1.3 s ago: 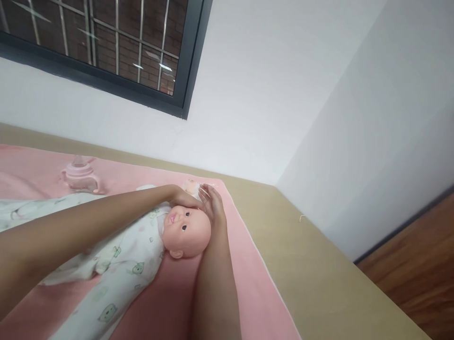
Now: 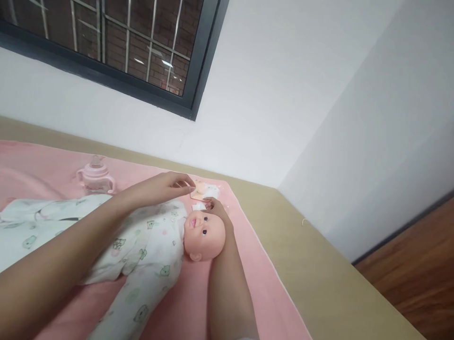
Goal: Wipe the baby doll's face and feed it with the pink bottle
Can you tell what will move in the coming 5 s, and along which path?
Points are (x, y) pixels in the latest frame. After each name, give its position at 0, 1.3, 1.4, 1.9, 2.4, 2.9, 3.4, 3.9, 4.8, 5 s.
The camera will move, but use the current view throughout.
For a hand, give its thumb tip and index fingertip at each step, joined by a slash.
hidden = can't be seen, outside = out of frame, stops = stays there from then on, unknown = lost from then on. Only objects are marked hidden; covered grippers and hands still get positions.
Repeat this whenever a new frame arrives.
white folded wipe: (199, 206) (182, 214) (182, 217) (184, 221) (183, 219) (186, 212) (190, 210) (189, 218) (184, 218) (184, 222)
left hand: (195, 190)/(194, 191) (189, 216)/(191, 212) (189, 220)/(192, 216) (189, 225)/(192, 219) (186, 221)/(190, 218) (186, 214)/(190, 215) (189, 210)/(194, 211) (195, 219)/(197, 217) (192, 219)/(192, 217) (190, 225)/(191, 223)
right hand: (201, 212)/(204, 201) (222, 175)/(217, 172) (222, 181)/(217, 181) (213, 199)/(211, 199) stops

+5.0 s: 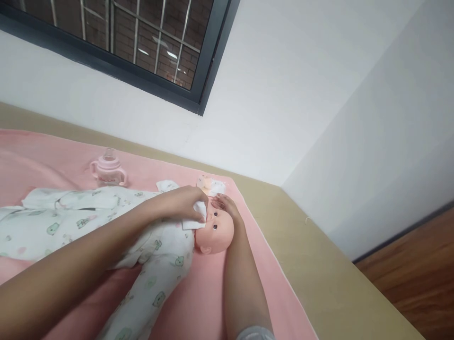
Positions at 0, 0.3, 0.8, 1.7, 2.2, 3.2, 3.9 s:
white folded wipe: (196, 216) (196, 214) (195, 209) (200, 204) (202, 212) (191, 194) (203, 185)
left hand: (202, 219)/(202, 217) (200, 218)/(199, 216) (198, 208)/(198, 209) (202, 203)/(204, 204) (206, 213)/(207, 213) (194, 190)/(201, 184) (192, 178)/(193, 174)
right hand: (218, 195)/(218, 195) (219, 195)/(218, 195) (218, 196)/(218, 195) (218, 196)/(218, 195) (218, 195)/(218, 195) (223, 185)/(217, 187) (215, 185)/(210, 188)

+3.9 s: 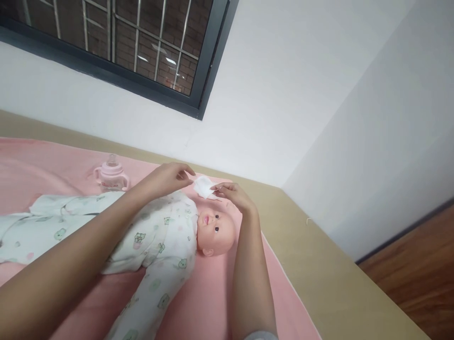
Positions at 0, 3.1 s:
white folded wipe: (204, 188) (208, 202)
pink baby bottle: (112, 176) (140, 157)
left hand: (193, 182)/(194, 178) (148, 164)/(143, 149)

